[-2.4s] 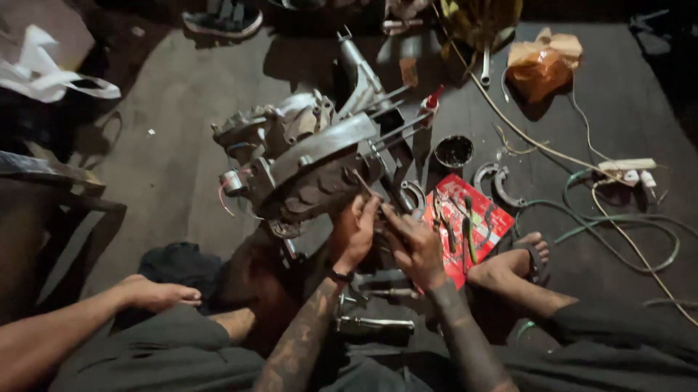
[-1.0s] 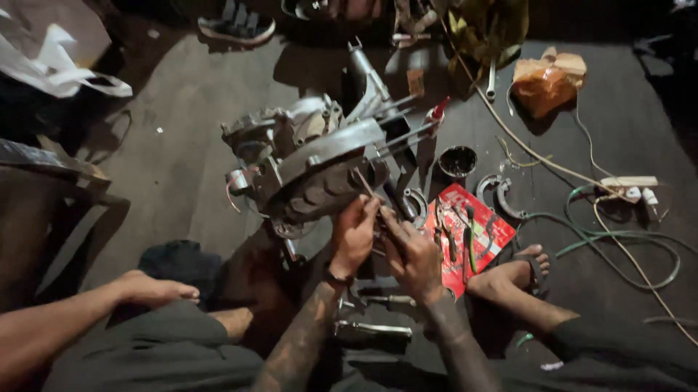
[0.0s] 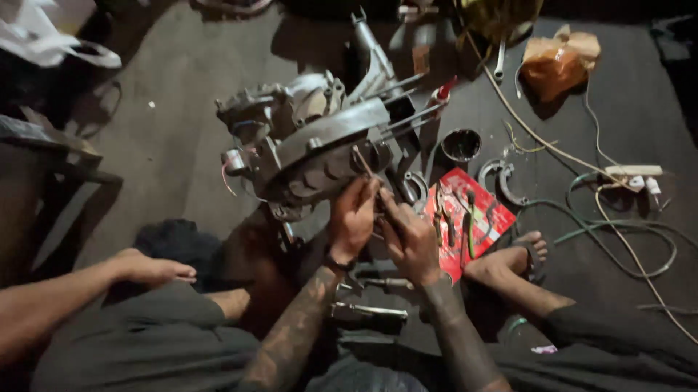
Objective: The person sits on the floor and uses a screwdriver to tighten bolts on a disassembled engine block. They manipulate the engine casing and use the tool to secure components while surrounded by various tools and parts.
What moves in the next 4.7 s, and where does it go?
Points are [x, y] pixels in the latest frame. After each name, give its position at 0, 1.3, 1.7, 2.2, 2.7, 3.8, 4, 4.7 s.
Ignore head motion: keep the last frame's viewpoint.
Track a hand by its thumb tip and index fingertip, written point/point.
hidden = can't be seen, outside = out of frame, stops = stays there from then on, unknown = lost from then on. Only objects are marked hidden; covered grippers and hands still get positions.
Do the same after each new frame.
screwdriver with long metal shaft: [375, 180] [381, 189] [376, 186] [378, 190] [378, 186] [381, 197] [380, 192] [397, 199]
left hand: [374, 181]/[381, 190] [379, 187]/[386, 197] [375, 184]/[383, 189] [382, 190]/[382, 194] [376, 186]/[381, 192] [381, 187]/[381, 194] [382, 187]/[382, 196] [396, 197]/[403, 210]
right hand: [384, 223]/[382, 194] [390, 223]/[385, 197] [384, 225]/[381, 196] [382, 224]/[383, 197] [383, 227]/[383, 197] [382, 234]/[386, 202] [385, 234]/[387, 203] [407, 228]/[398, 198]

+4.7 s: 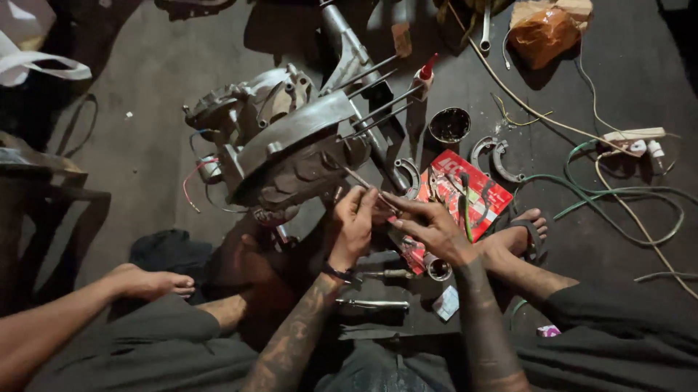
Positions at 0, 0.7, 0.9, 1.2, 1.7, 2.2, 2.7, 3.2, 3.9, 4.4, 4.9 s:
screwdriver with long metal shaft: [377, 193] [380, 197] [380, 198] [380, 195] [378, 196] [378, 196] [366, 196] [366, 191] [362, 186] stops
left hand: [377, 189]/[386, 202] [379, 190]/[385, 204] [371, 192]/[376, 202] [368, 189]/[373, 202] [366, 187]/[372, 199] [366, 190]/[371, 202] [372, 197]/[374, 203] [369, 197]/[375, 205] [364, 187]/[368, 198] [363, 183]/[364, 193] [357, 177]/[363, 190]
right hand: [390, 222]/[378, 191] [407, 215]/[386, 197] [409, 212]/[387, 198] [405, 210]/[385, 191] [401, 208]/[382, 189] [398, 207]/[377, 190] [374, 230]/[372, 201] [381, 226]/[373, 197] [376, 214]/[366, 190] [378, 210]/[367, 186] [379, 209]/[368, 186]

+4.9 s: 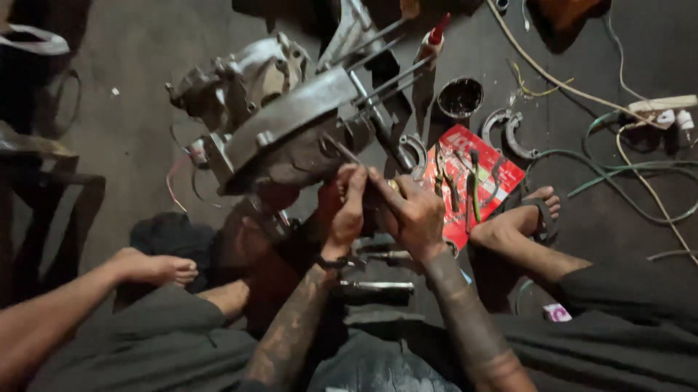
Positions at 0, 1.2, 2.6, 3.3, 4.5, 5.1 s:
silver engine block with fan casing: [276, 118] [275, 132] [302, 111] [279, 119] [277, 126] [281, 125]
screwdriver with long metal shaft: [365, 170] [467, 197] [413, 190] [422, 193] [373, 195] [377, 183]
left hand: [359, 163]/[366, 175] [310, 218]/[311, 209] [277, 196]/[290, 194] [289, 174]/[292, 174] [368, 189]/[372, 180] [384, 187]/[387, 183]
right hand: [383, 197]/[370, 172] [485, 185]/[480, 177] [404, 208]/[404, 210] [412, 205]/[411, 208] [373, 222]/[374, 194] [389, 218]/[384, 185]

